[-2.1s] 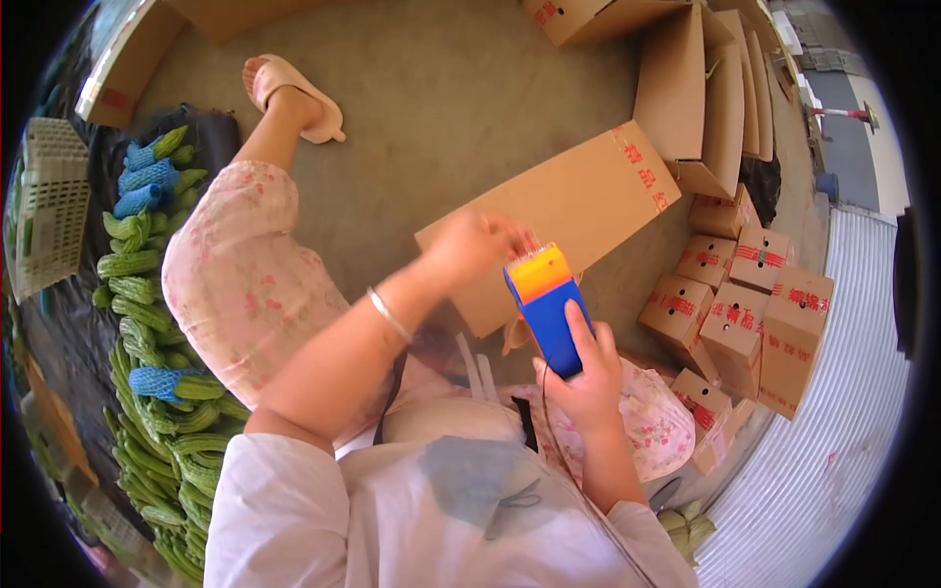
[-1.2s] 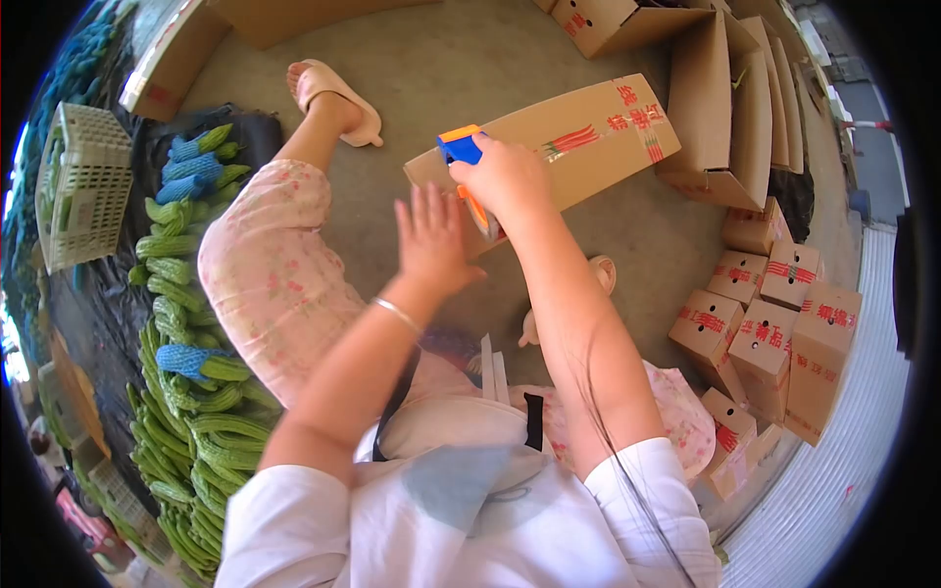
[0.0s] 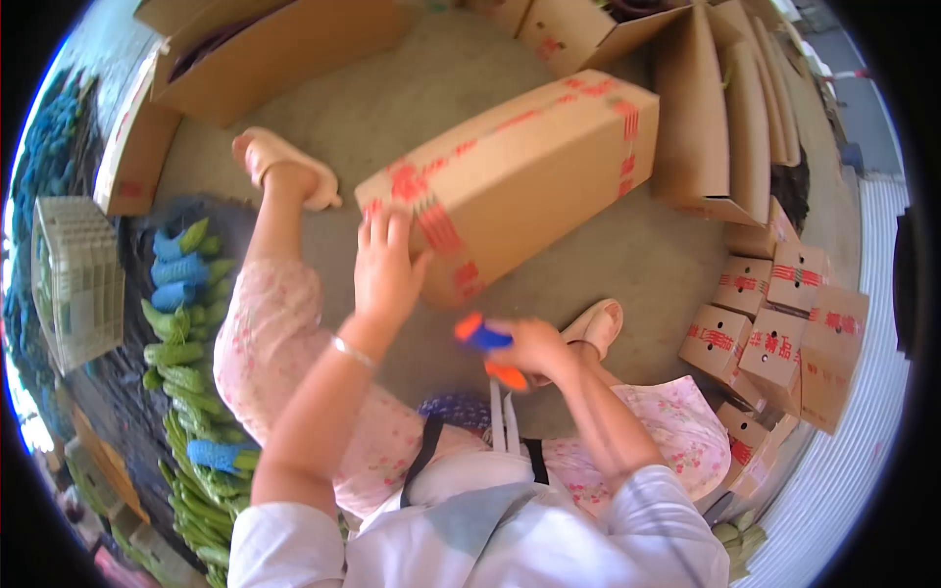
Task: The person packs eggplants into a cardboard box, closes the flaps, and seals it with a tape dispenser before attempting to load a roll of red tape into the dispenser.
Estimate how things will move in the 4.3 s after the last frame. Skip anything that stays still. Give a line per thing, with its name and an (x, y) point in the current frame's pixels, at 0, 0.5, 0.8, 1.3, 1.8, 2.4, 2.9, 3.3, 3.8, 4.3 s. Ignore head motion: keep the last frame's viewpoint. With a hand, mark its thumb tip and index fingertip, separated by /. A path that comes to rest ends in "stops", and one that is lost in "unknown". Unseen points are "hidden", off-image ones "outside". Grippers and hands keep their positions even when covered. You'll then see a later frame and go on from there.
blue and orange tape dispenser: (490, 347) (676, 170) (710, 224) hidden (761, 392) (768, 378) (664, 338) (646, 285) (695, 352) (709, 349)
long cardboard box: (512, 179) (541, 223) (549, 242) (800, 430) (801, 418) stops
long cardboard box: (710, 118) (710, 118) (710, 118) (710, 118) (711, 115) (577, 232) (530, 283) (527, 267) (534, 274) (507, 280)
left hand: (424, 262)/(407, 217) (412, 270)/(384, 249) (379, 260)/(398, 262) (778, 467)/(780, 413) (739, 228)/(750, 204) (447, 239)/(456, 238) (441, 269)/(459, 241) (452, 284)/(436, 256) (477, 268)/(468, 215) (431, 201)/(425, 185)
right hand: (496, 352)/(489, 317) (697, 175)/(681, 167) (736, 238)/(736, 217) unknown

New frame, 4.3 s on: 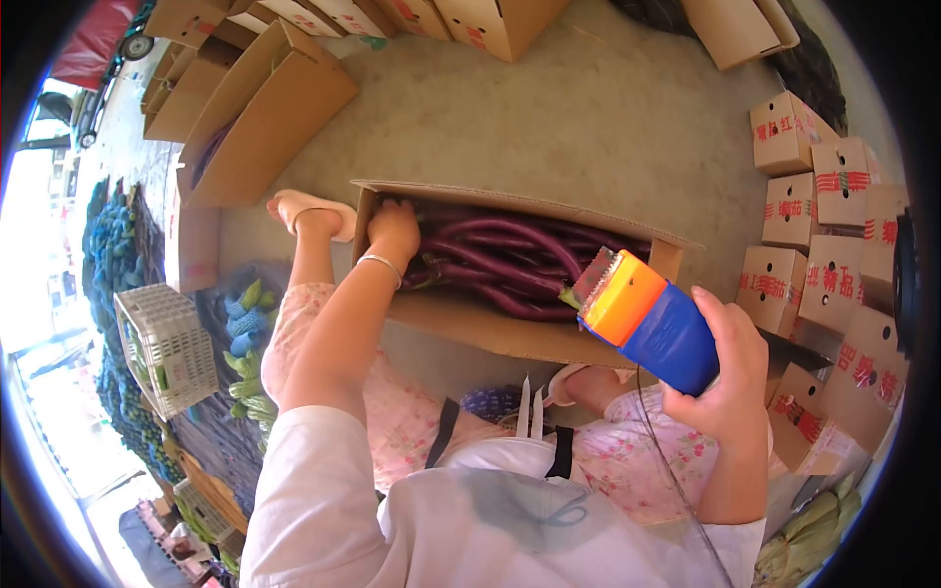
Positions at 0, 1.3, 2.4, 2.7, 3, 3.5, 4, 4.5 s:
blue and orange tape dispenser: (650, 320) (600, 185) (402, 269) (416, 258) (411, 258) (679, 318) (611, 274) (577, 248)
long cardboard box: (515, 272) (508, 262) (475, 262) (475, 262) (477, 256) (515, 266) (460, 237) (440, 220)
left hand: (403, 223)/(398, 210) (385, 227)/(364, 215) (340, 240)/(351, 244) (377, 229)/(382, 238) (386, 211)/(386, 220) (382, 210)/(370, 208) (384, 187)/(364, 167) (476, 197)/(462, 157)
right hand: (677, 375)/(697, 292) (607, 196)/(624, 144) (435, 299)/(394, 260) (446, 287)/(411, 250) (440, 286)/(407, 248) (697, 345)/(674, 307) (636, 310)/(616, 267) (597, 270)/(581, 238)

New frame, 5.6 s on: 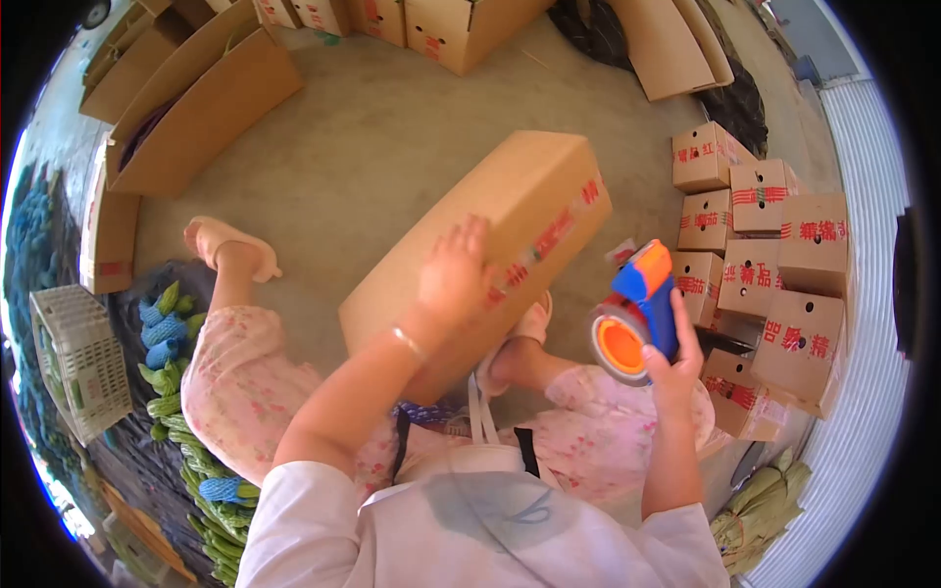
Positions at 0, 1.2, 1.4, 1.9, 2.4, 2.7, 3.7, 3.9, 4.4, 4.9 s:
blue and orange tape dispenser: (635, 315) (539, 146) (517, 137) (545, 203) (588, 249) (625, 312) (550, 407) (513, 389) (480, 406) (352, 296)
long cardboard box: (478, 265) (461, 213) (436, 241) (410, 139) (422, 181) (448, 273) (455, 289) (455, 289) (504, 276) (435, 247)
left hand: (494, 255)/(476, 225) (509, 195)/(497, 151) (533, 240)/(513, 177) (409, 98)/(391, 104) (465, 164)/(457, 134) (482, 309)/(501, 256) (501, 320)/(505, 299) (487, 323)/(504, 344) (390, 281)/(389, 284) (378, 334)/(340, 298)
right hand: (646, 348)/(671, 290) (552, 175)/(552, 139) (522, 143)/(529, 126) (552, 236)/(554, 197) (589, 247)/(605, 230) (619, 336)/(646, 296) (552, 451)/(586, 396) (514, 435)/(531, 386) (483, 440)/(485, 396) (346, 311)/(356, 261)

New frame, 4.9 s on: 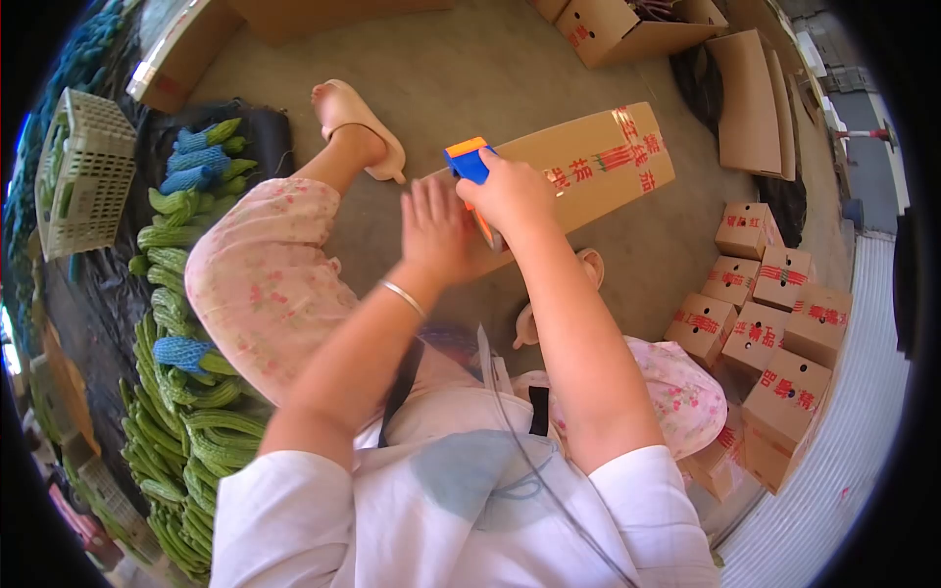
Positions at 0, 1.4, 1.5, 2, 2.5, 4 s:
blue and orange tape dispenser: (475, 179) (660, 130) (682, 111) (658, 130) (875, 276) (710, 204)
long cardboard box: (551, 179) (532, 125) (539, 135) (528, 179) (674, 215) (856, 362)
long cardboard box: (640, 29) (640, 29) (640, 29) (640, 29) (640, 29) (664, 6)
left hand: (461, 235)/(443, 184) (452, 216)/(456, 184) (458, 237)/(458, 195) (395, 198)/(407, 206) (461, 172)/(501, 182) (650, 45)/(640, 30)
right hand: (469, 187)/(489, 153) (691, 137)/(668, 123) (707, 120)/(694, 115) (682, 128)/(669, 122) (886, 316)/(895, 272) (719, 255)/(723, 196)

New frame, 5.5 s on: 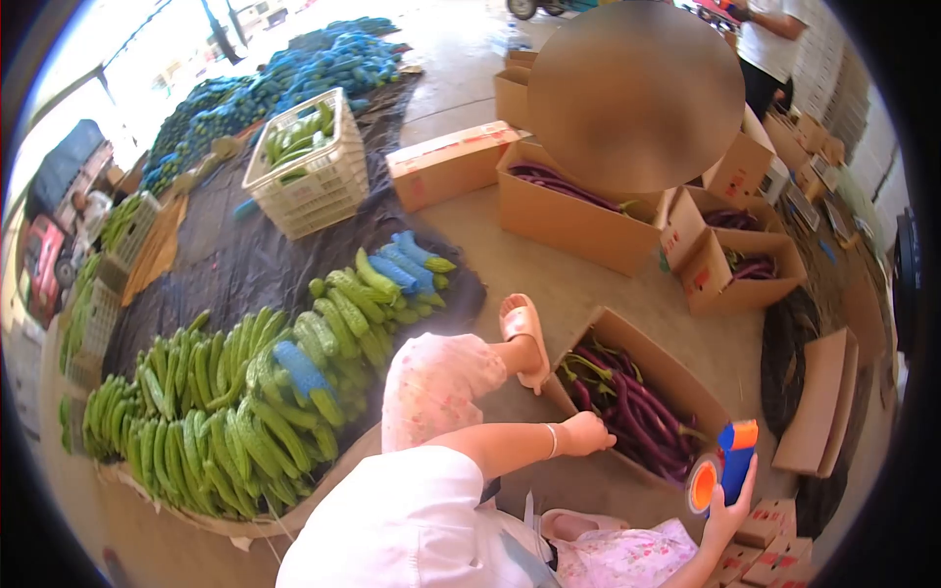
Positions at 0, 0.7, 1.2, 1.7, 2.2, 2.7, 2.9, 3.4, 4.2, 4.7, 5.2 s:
blue and orange tape dispenser: (725, 467) (721, 542) (704, 498) (745, 521) (754, 526) (751, 518) (741, 521) (671, 489) stops
long cardboard box: (640, 404) (645, 443) stops
long purple eggplant: hidden (651, 485) (651, 485) (660, 480) (699, 442) (669, 440) hidden hidden hidden hidden hidden
left hand: (600, 447)/(600, 441) (611, 443)/(653, 421) (614, 451)/(647, 432) (672, 519)/(663, 518) (685, 368)/(679, 383) (630, 451)/(655, 435) (598, 466)/(624, 451) (601, 456)/(632, 444) (594, 427)/(600, 403) (589, 430)/(599, 410) (582, 395)/(589, 360)
right hand: (719, 494)/(754, 457) (704, 559)/(739, 539) (694, 518)/(720, 497) (730, 541)/(763, 522) (736, 545)/(769, 528) (733, 540)/(766, 525) (723, 543)/(755, 524) (662, 512)/(682, 489) stops

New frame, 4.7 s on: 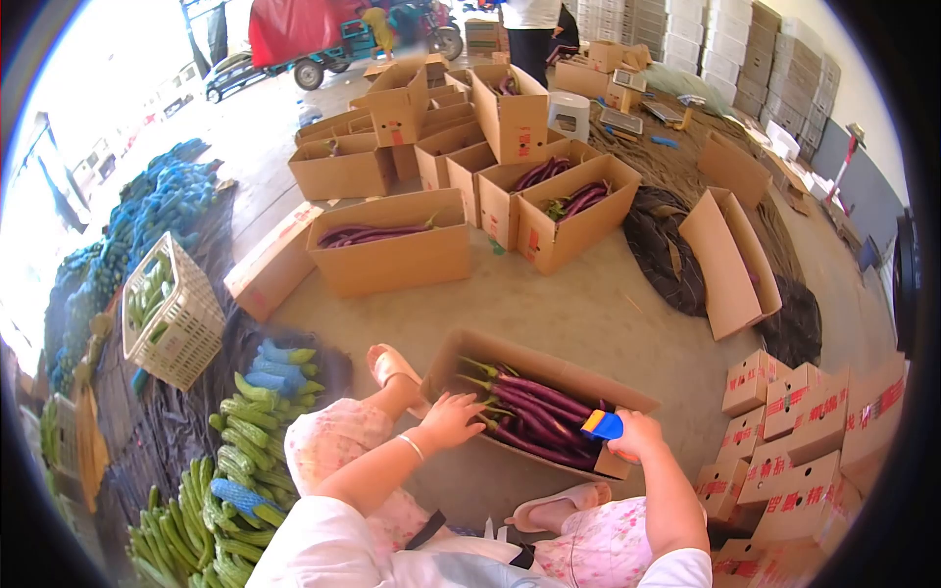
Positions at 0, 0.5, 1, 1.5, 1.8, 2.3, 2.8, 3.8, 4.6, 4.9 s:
blue and orange tape dispenser: (603, 425) (604, 426) (603, 426) (602, 425) (603, 425) (603, 426) (603, 426) (552, 363) (506, 385) (476, 384)
long cardboard box: (537, 407) (539, 410) (540, 410) (540, 409) (541, 407) (541, 408) (530, 409) (528, 408) (518, 402) (506, 398)
left hand: (481, 426)/(482, 405) (456, 401)/(446, 369) (450, 411)/(453, 388) (449, 409)/(452, 387) (449, 409)/(452, 386) (455, 374)/(456, 365) (467, 441)/(464, 420) (477, 386)/(469, 357) (460, 370)/(447, 362) (452, 369)/(443, 360)
right hand: (610, 449)/(619, 420) (611, 449)/(620, 421) (610, 450)/(620, 422) (611, 448)/(620, 420) (610, 448)/(619, 422) (609, 448)/(619, 419) (612, 448)/(619, 417) (559, 393)/(566, 349) (515, 406)/(516, 366) (490, 405)/(476, 370)

